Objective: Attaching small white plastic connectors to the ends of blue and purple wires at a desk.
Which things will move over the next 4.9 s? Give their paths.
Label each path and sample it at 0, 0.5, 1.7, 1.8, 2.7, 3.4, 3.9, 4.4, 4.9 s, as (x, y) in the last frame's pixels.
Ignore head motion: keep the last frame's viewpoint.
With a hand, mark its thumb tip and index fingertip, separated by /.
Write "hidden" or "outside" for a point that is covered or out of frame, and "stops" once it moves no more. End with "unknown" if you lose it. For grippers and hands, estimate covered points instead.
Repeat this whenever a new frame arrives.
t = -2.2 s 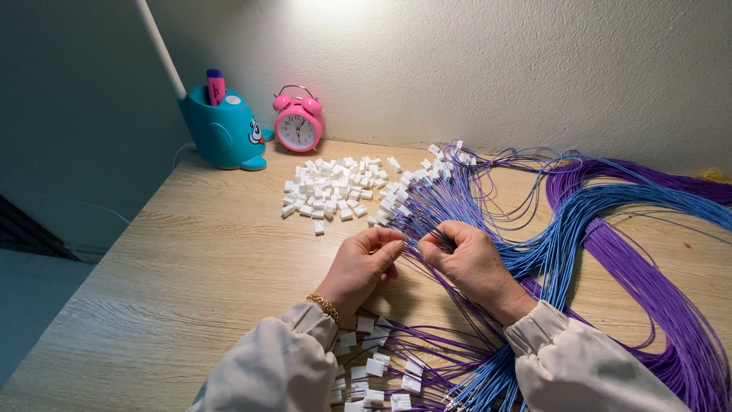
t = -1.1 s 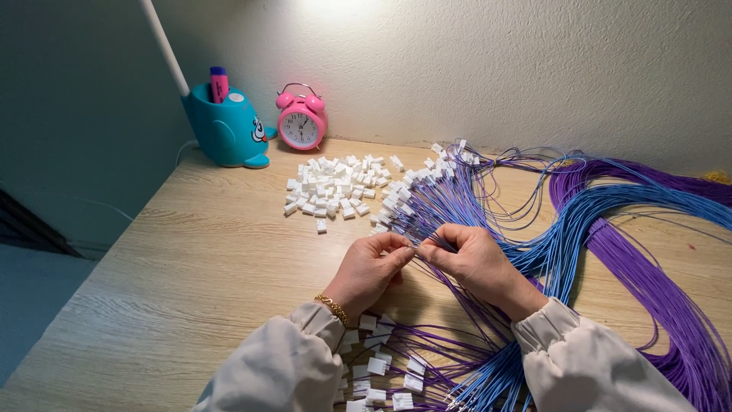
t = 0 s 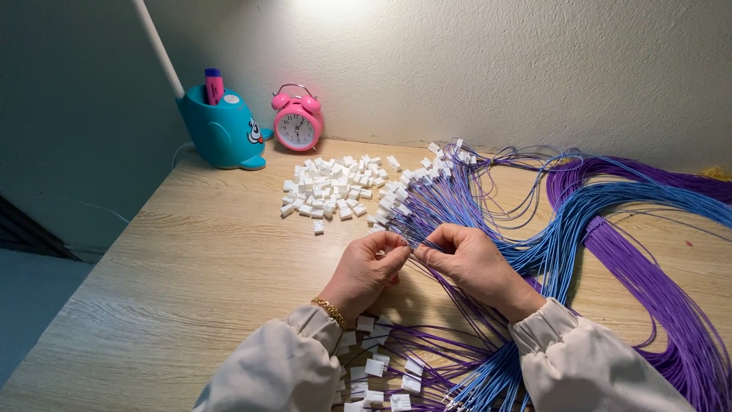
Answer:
small bunch of blue wires: (430, 244) (428, 242) (441, 232) (442, 233) (442, 233) (436, 239) stops
left hand: (411, 249)/(410, 249) (409, 249)/(409, 248) (398, 243)/(406, 231) (395, 240)/(406, 228) (396, 240)/(401, 219) (400, 243)/(402, 222) stops
right hand: (417, 254)/(422, 254) (420, 250)/(423, 262) (427, 240)/(430, 247) (425, 246)/(428, 250) (431, 248)/(434, 250) (426, 250)/(425, 250) (424, 249)/(426, 252) (416, 249)/(420, 253) (414, 249)/(420, 251)

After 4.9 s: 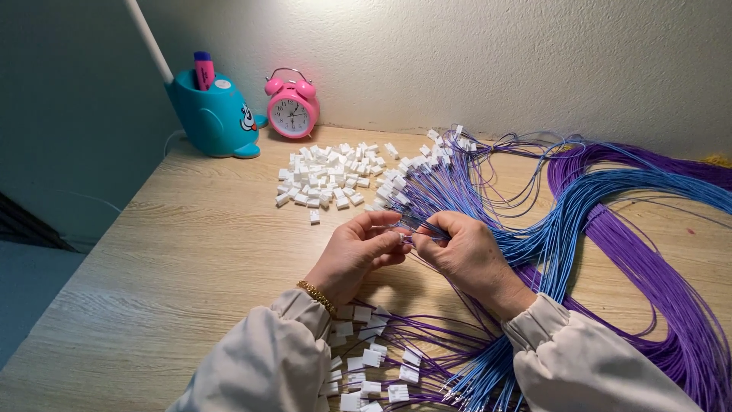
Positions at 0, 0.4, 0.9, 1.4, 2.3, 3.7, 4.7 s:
small bunch of blue wires: (430, 228) (430, 229) (433, 226) (430, 231) (443, 201) (427, 256) (437, 230)
white connector with purple wire: (403, 237) (404, 238) (402, 234) (406, 238) (429, 203) hidden hidden
white connector with purple wire: hidden hidden hidden hidden hidden (382, 311) (368, 250)
left hand: (401, 235)/(399, 217) (400, 235)/(397, 215) (399, 234)/(402, 222) (403, 236)/(404, 228) (383, 257)/(393, 250) (372, 314)/(376, 311) (378, 273)/(357, 286)
right hand: (412, 239)/(418, 241) (413, 238)/(419, 239) (414, 237)/(421, 239) (412, 238)/(416, 239) (438, 205)/(442, 211) (428, 278)/(434, 275) (433, 238)/(436, 255)

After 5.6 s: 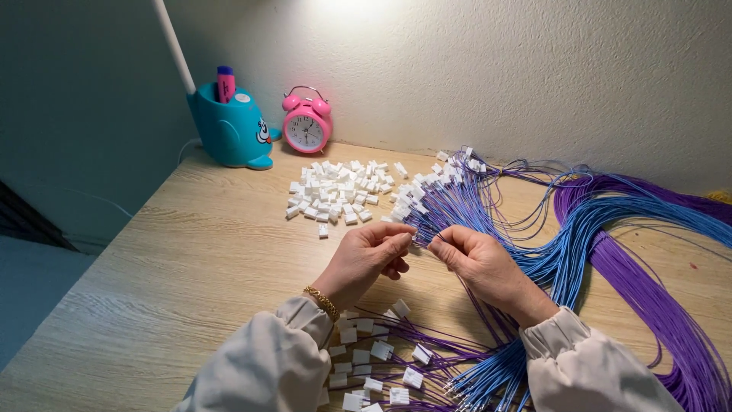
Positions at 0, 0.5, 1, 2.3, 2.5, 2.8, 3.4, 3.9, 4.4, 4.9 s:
small bunch of blue wires: (439, 237) (439, 240) (446, 233) (448, 240) (449, 240) (449, 241) (447, 243) (442, 246) (424, 265) (419, 285)
white connector with purple wire: (412, 235) (411, 236) (410, 236) (405, 244) (405, 244) (404, 243) (409, 247) (415, 251) (407, 261) (401, 282)
left hand: (409, 236)/(413, 230) (412, 241)/(411, 242) (408, 242)/(410, 243) (399, 232)/(411, 234) (401, 231)/(411, 235) (398, 233)/(411, 236) (405, 235)/(413, 238) (412, 242)/(415, 242) (398, 252)/(386, 228) (373, 327)/(375, 301)
right hand: (433, 245)/(430, 254) (430, 248)/(430, 253) (432, 243)/(432, 244) (427, 249)/(434, 244) (428, 252)/(433, 247) (429, 253)/(432, 247) (429, 253)/(432, 249) (425, 253)/(428, 250) (419, 270)/(420, 281) (422, 294)/(418, 301)

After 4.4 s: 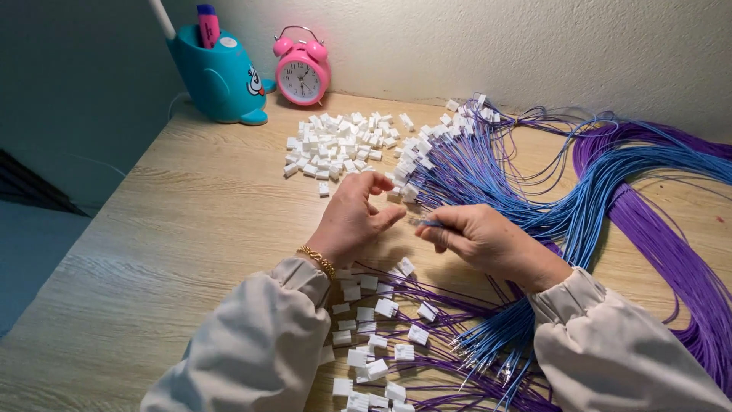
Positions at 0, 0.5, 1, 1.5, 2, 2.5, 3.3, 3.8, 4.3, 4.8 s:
small bunch of blue wires: (430, 223) (424, 244) (423, 222) (437, 196) (433, 203) (439, 199) (461, 191) (452, 193) (454, 195) (468, 197)
white connector with purple wire: (412, 219) (405, 241) (409, 231) (425, 185) (420, 189) (418, 187) (418, 191) (419, 190) (419, 188) hidden
white connector with purple wire: hidden hidden hidden (404, 192) hidden hidden (412, 197) (403, 197) (403, 194) (411, 205)
left hand: (402, 210)/(389, 184) (376, 287)/(378, 261) (368, 279)/(362, 269) (399, 193)/(406, 197) (422, 201)/(421, 196) (420, 196)/(417, 192) (405, 203)/(422, 182) (419, 204)/(414, 190) (412, 200)/(412, 188) (412, 207)/(419, 191)
right hand: (424, 228)/(426, 240) (427, 254)/(423, 261) (432, 227)/(431, 240) (439, 204)/(433, 213) (436, 205)/(431, 213) (437, 201)/(435, 212) (442, 199)/(442, 197) (438, 198)/(434, 203) (435, 198)/(435, 203) (445, 202)/(448, 202)

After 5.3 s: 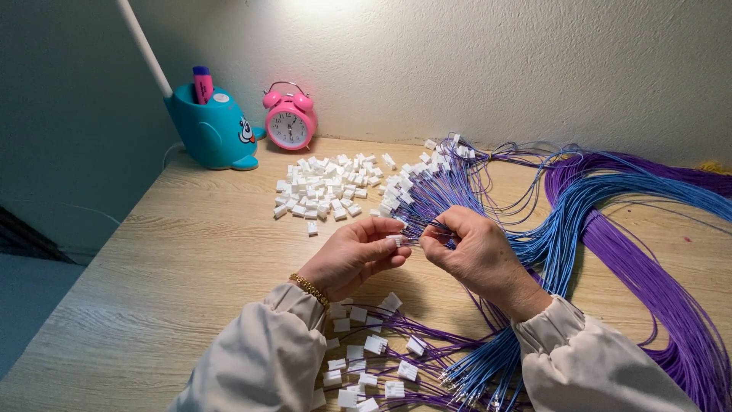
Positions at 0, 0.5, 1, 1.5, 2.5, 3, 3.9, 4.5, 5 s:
small bunch of blue wires: (444, 232) (439, 234) (432, 232) (433, 219) (433, 233) (433, 234) (441, 231) (437, 232) (431, 233)
white connector with purple wire: (395, 240) (399, 241) (402, 240) (384, 223) hidden hidden hidden hidden hidden
white connector with purple wire: hidden hidden hidden hidden hidden (357, 319) (369, 244) (385, 239) (386, 242)
left hand: (395, 242)/(402, 229) (399, 243)/(403, 228) (403, 240)/(399, 232) (396, 228)/(388, 206) (394, 301)/(402, 286) (360, 311)/(355, 302) (368, 240)/(378, 231) (380, 239)/(384, 226) (387, 243)/(391, 225)
right hand: (423, 241)/(428, 241) (419, 242)/(425, 240) (422, 240)/(420, 237) (425, 222)/(421, 227) (422, 245)/(421, 243) (424, 245)/(420, 244) (420, 239)/(419, 239) (416, 244)/(418, 242) (417, 247)/(421, 246)

